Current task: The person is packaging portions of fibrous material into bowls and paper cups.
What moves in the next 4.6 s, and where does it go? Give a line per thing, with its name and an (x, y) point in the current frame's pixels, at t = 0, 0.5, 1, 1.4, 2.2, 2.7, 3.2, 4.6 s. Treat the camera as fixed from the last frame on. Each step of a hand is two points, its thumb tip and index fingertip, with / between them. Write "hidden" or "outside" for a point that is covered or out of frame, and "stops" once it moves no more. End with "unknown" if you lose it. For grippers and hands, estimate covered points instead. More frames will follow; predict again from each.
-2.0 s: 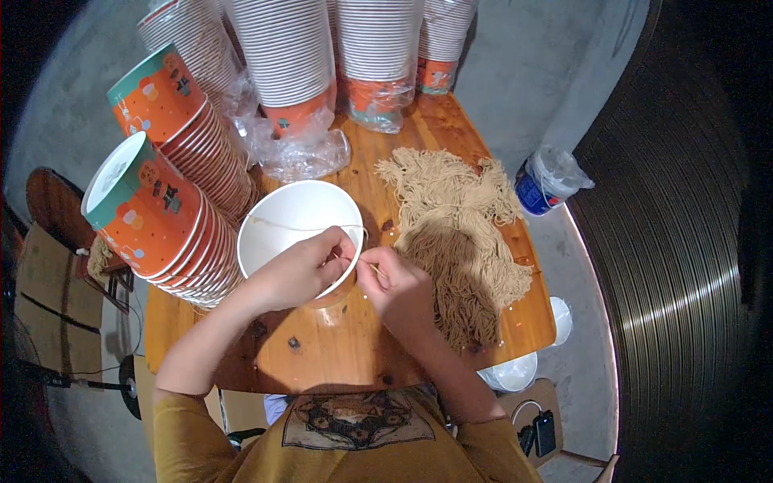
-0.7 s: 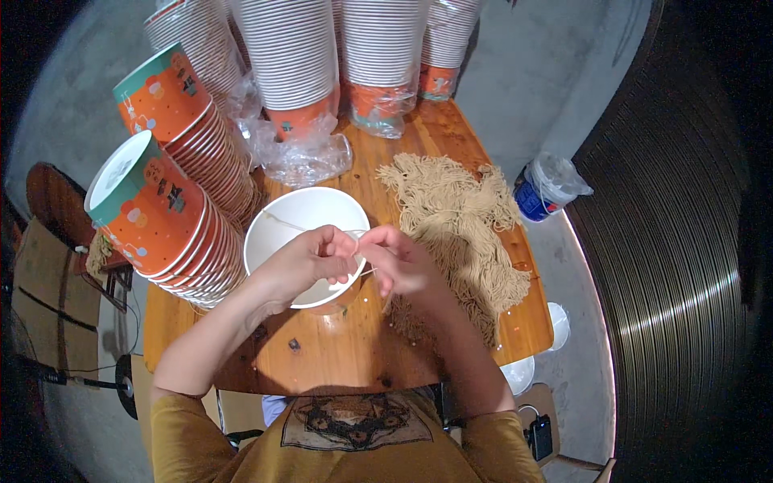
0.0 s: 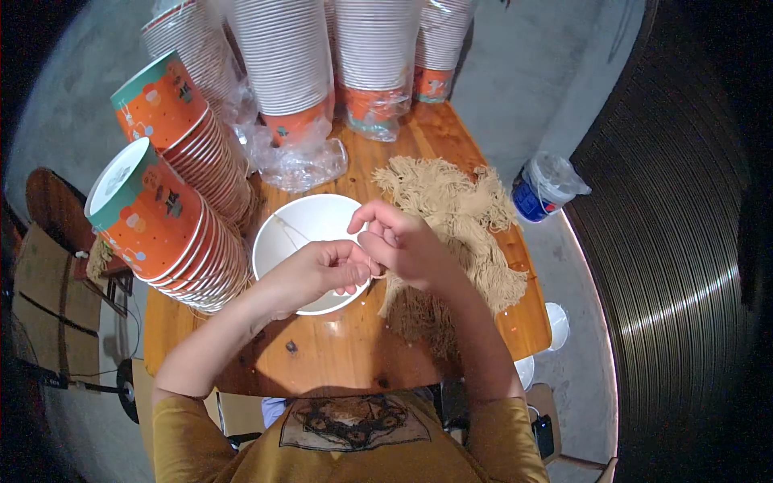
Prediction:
beige twine string: (294, 239) (374, 250) (370, 272) stops
left hand: (369, 269)/(370, 274) (372, 266)/(372, 270) (365, 273)/(371, 265) (369, 278)/(370, 258) (366, 281)/(361, 276) (365, 281)/(361, 276) (368, 280)/(368, 278) (370, 274)/(367, 256)
right hand: (365, 241)/(358, 236) (381, 278)/(391, 282) (375, 287)/(379, 283) (385, 274)/(384, 270) (384, 278)/(389, 271) (382, 277)/(389, 271) (382, 284)/(388, 275) (384, 278)/(388, 277)

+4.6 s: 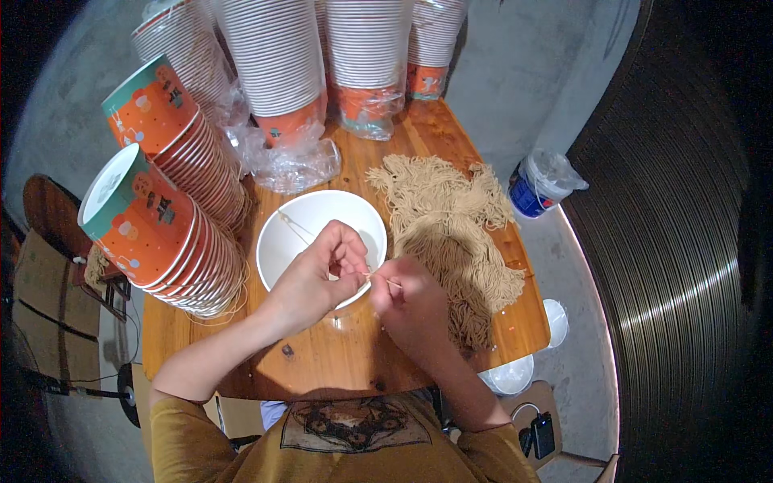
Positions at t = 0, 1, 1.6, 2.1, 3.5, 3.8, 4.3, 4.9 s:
left hand: (363, 277)/(360, 259) (368, 275)/(355, 247) (366, 275)/(357, 249) (369, 285)/(367, 253) (360, 280)/(358, 258) (358, 279)/(358, 256) (366, 285)/(367, 263) (354, 281)/(355, 276)

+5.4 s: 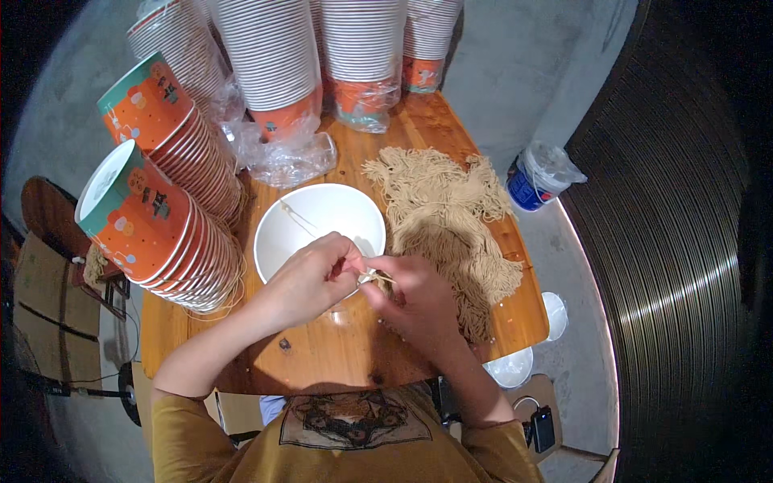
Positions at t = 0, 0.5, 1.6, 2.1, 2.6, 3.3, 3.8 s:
orange paper bucket with white interior: (319, 244) (319, 244) (333, 241) (316, 242) (319, 243) (301, 265) (112, 230)
beige twine string: (367, 275) (365, 275) (345, 258) (309, 220) (315, 211) (314, 249) hidden
left hand: (354, 274)/(352, 270) (353, 275)/(349, 272) (321, 307)/(324, 293) (322, 280)/(329, 273) (338, 309)/(330, 295) (295, 320)/(299, 308) (32, 307)/(37, 247)
right hand: (368, 286)/(370, 260) (369, 284)/(375, 267) (359, 253)/(359, 245) (341, 253)/(339, 248) (336, 249)/(344, 245) (356, 304)/(347, 273) (184, 168)/(185, 168)

